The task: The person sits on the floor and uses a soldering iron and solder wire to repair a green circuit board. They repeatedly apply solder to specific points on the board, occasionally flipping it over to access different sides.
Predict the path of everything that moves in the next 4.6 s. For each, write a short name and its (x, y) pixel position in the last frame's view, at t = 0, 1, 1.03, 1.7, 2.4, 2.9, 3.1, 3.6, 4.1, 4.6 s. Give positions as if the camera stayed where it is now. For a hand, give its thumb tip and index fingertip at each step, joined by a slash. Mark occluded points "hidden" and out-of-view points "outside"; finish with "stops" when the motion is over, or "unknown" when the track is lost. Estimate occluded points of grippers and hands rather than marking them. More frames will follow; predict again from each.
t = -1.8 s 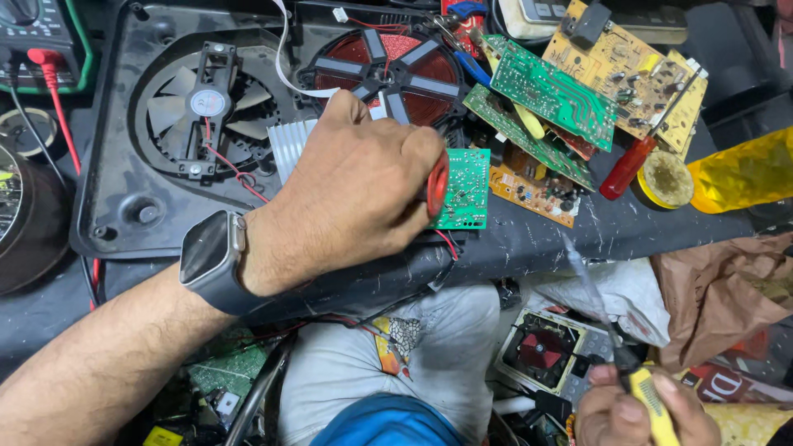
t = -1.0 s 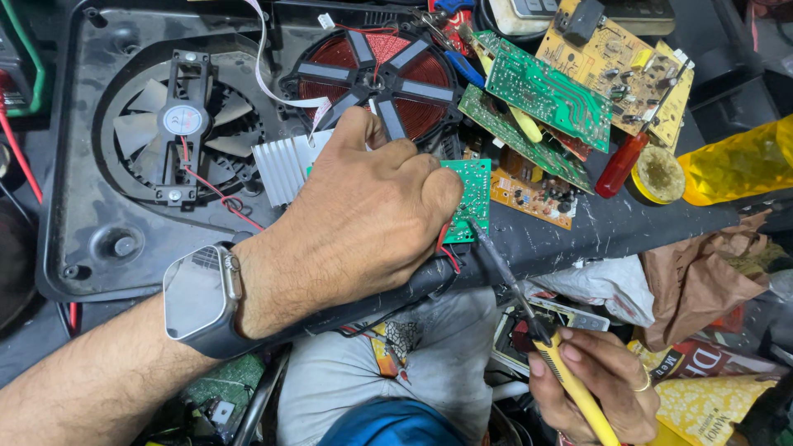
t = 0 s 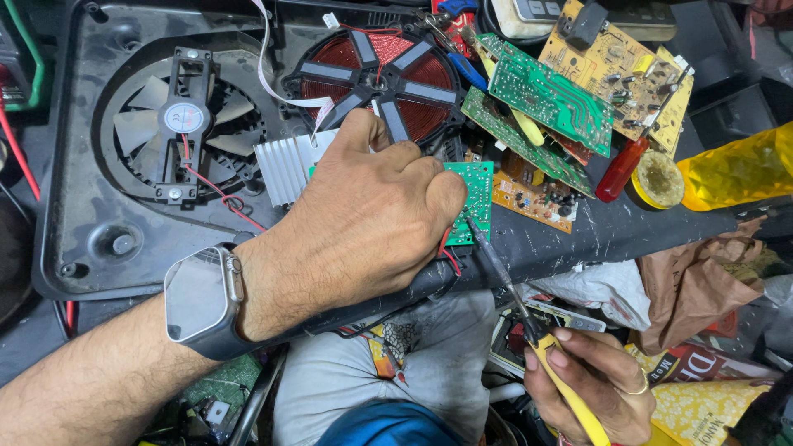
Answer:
yellow-handled soldering iron: (537, 337) (535, 337) (535, 337) (531, 334) (530, 334) (525, 333) (524, 333) (528, 330) (532, 334) (560, 350)
red spool of solder wire: hidden hidden hidden hidden hidden hidden hidden hidden (373, 141) (348, 126)
left hand: (435, 217)/(422, 207) (436, 219)/(423, 208) (436, 219)/(423, 208) (433, 218)/(423, 210) (434, 219)/(425, 207) (438, 218)/(423, 207) (435, 220)/(423, 202) (439, 211)/(432, 196) (380, 165)/(361, 119) (358, 142)/(318, 113)
right hand: (526, 350)/(531, 368) (529, 344)/(531, 363) (529, 345)/(530, 365) (523, 346)/(529, 362) (523, 343)/(539, 355) (523, 355)/(529, 360) (522, 353)/(528, 356) (520, 353)/(537, 353) (532, 351)/(550, 352) (544, 363)/(576, 371)

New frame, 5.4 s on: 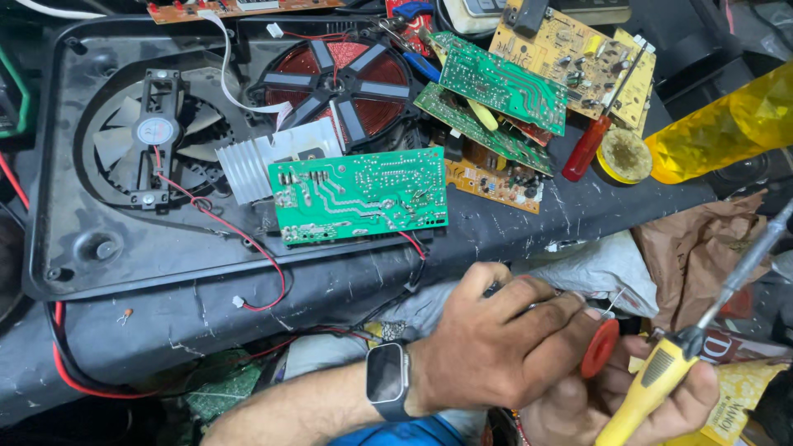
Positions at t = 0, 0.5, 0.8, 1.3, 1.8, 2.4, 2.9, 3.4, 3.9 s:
yellow-handled soldering iron: (684, 344) (723, 201) (686, 176) (759, 347) (639, 245) (630, 234) stops
red spool of solder wire: (590, 346) (618, 208) (604, 193) stops
green circuit board with heatsink: (359, 195) (359, 195) (362, 192) (342, 206) (358, 202) (364, 198) (360, 195) stops
left hand: (569, 355)/(588, 325) (489, 272)/(489, 246) (401, 248)/(385, 133) (395, 267)/(371, 174) (391, 250)/(375, 156) (417, 213)/(419, 196) (426, 205)/(430, 191) stops
right hand: (586, 380)/(690, 373) (609, 235)/(718, 225) (595, 203)/(689, 191) (762, 389)/(769, 375) (665, 251)/(649, 252) (496, 270)/(510, 264) (441, 221)/(449, 205) (437, 226)/(448, 211) (435, 225)/(445, 210)

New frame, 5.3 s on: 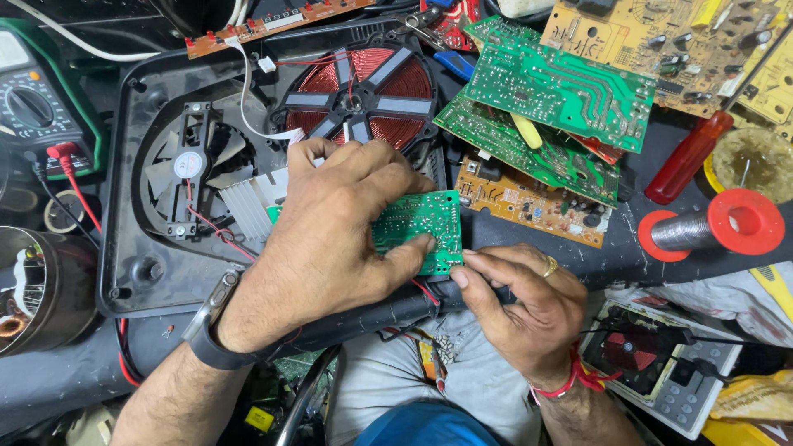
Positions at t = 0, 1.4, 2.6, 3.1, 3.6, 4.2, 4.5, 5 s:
yellow-handled soldering iron: (763, 275) (763, 275) (763, 275) (763, 275) (763, 275) (763, 275) (763, 275) outside
red spool of solder wire: (704, 229) (704, 229) (712, 224) (518, 359) (447, 411) (411, 418) (351, 333) (408, 349)
left hand: (425, 250)/(423, 190) (405, 263)/(405, 207) (343, 229)/(321, 179) (504, 405)/(497, 321) (449, 418)/(463, 345) (451, 392)/(435, 373) (387, 331)/(359, 290) (427, 311)/(417, 296)
right hand: (460, 268)/(473, 256) (491, 258)/(499, 240) (669, 219)/(696, 225) (514, 330)/(563, 331) (537, 395)/(545, 312) (540, 360)/(526, 342) outside/(756, 298) outside

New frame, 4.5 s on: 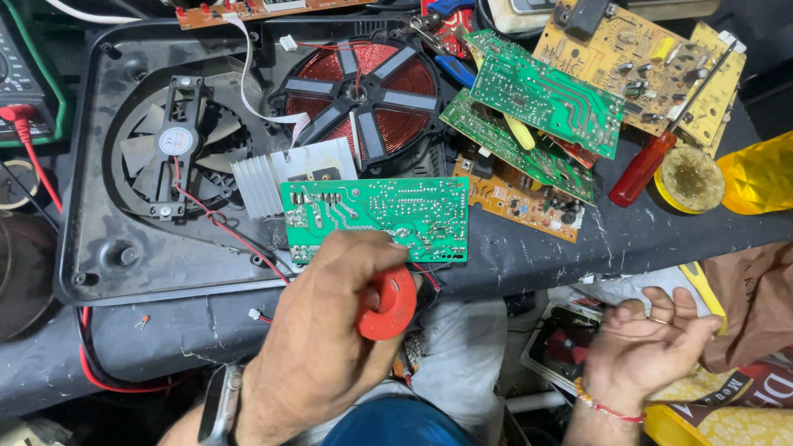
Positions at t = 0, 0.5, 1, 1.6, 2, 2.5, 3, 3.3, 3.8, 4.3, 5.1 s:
yellow-handled soldering iron: (690, 269) (743, 303) (792, 308) (583, 221) (571, 218) (571, 231) (573, 229) (619, 227) (581, 229) (605, 234) (611, 260)
red spool of solder wire: (383, 304) (429, 312) (433, 306) (437, 301) (441, 302) (441, 299) hidden hidden hidden (436, 309) (420, 323)
left hand: (403, 308)/(394, 262) (439, 290)/(438, 272) (449, 283)/(447, 270) (445, 293)/(440, 268) (448, 283)/(442, 270) (450, 279)/(444, 266) (450, 274)/(446, 265) (448, 278)/(443, 267) (450, 277)/(443, 265) (446, 285)/(442, 273) (434, 305)/(428, 281)
right hand: (728, 326)/(682, 291) (792, 340)/(741, 342) outside (690, 235)/(705, 234) (683, 228)/(700, 227) (677, 244)/(703, 241) (684, 239)/(695, 238) (725, 237)/(730, 238) (684, 231)/(707, 232) (705, 248)/(715, 245) (677, 259)/(683, 250)

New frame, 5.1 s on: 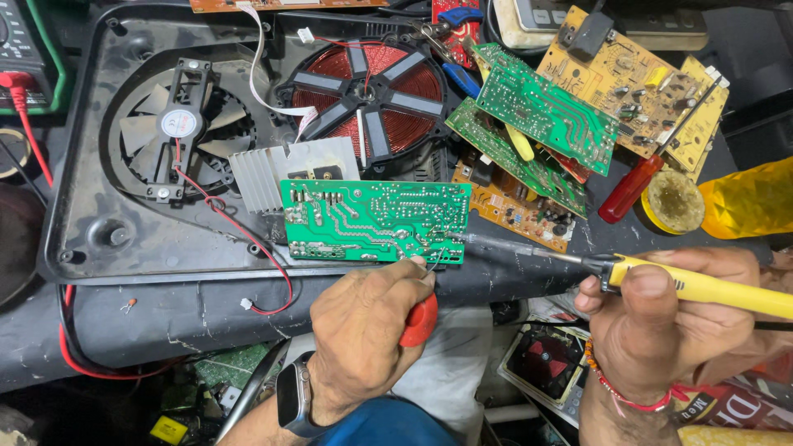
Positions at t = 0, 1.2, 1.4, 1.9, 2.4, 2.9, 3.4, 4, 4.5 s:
yellow-handled soldering iron: (605, 268) (699, 330) (702, 340) (770, 445) (732, 348) (669, 292) stops
red spool of solder wire: (415, 320) (411, 316) (412, 318) (431, 405) (424, 415) (509, 406) (630, 298) (647, 228) (647, 228)
left hand: (426, 306)/(423, 281) (422, 308)/(417, 279) (422, 312)/(418, 281) (454, 373)/(432, 369) (448, 403)/(434, 369) (529, 426)/(520, 366) (543, 365)/(569, 319) (473, 362)/(478, 354) (453, 362)/(454, 348)
right hand: (661, 273)/(665, 266) (758, 364)/(735, 345) (743, 381)/(715, 369) outside (759, 354)/(741, 354) (557, 350)/(582, 324) (596, 309)/(665, 316) (522, 273)/(528, 266) (481, 255)/(493, 246)

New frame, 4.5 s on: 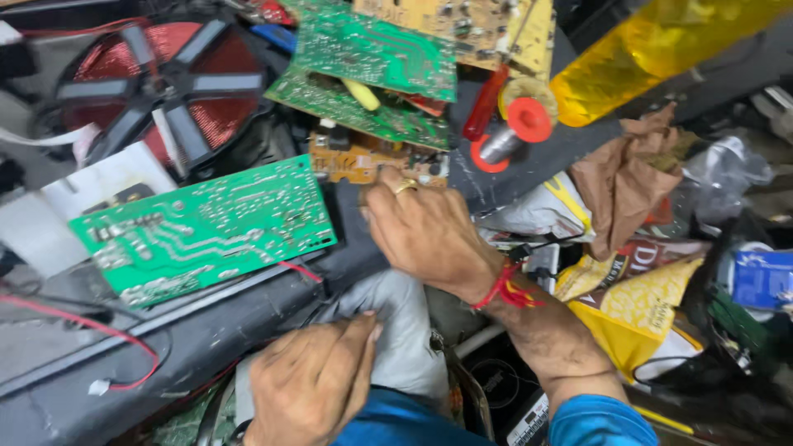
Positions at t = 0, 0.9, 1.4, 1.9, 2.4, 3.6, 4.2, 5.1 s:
yellow-handled soldering iron: (556, 186) (556, 186) (556, 186) (556, 186) (556, 186) (556, 186) (556, 186) (607, 253)
red spool of solder wire: (509, 136) (509, 136) (509, 136) (509, 136) (509, 136) (509, 136) (509, 136) (528, 119)
left hand: (372, 329)/(365, 316) (345, 337)/(342, 323) (198, 318)/(158, 309) (245, 282)/(193, 144) (248, 283)/(186, 140) (250, 290)/(180, 143) (227, 341)/(141, 271) (527, 163)/(493, 66)
right hand: (369, 214)/(376, 201) (563, 134)/(568, 130) (547, 191)/(542, 191) (341, 203)/(344, 199) (335, 199)/(336, 196) (382, 206)/(386, 200) (610, 212)/(565, 210) (642, 249)/(617, 258)

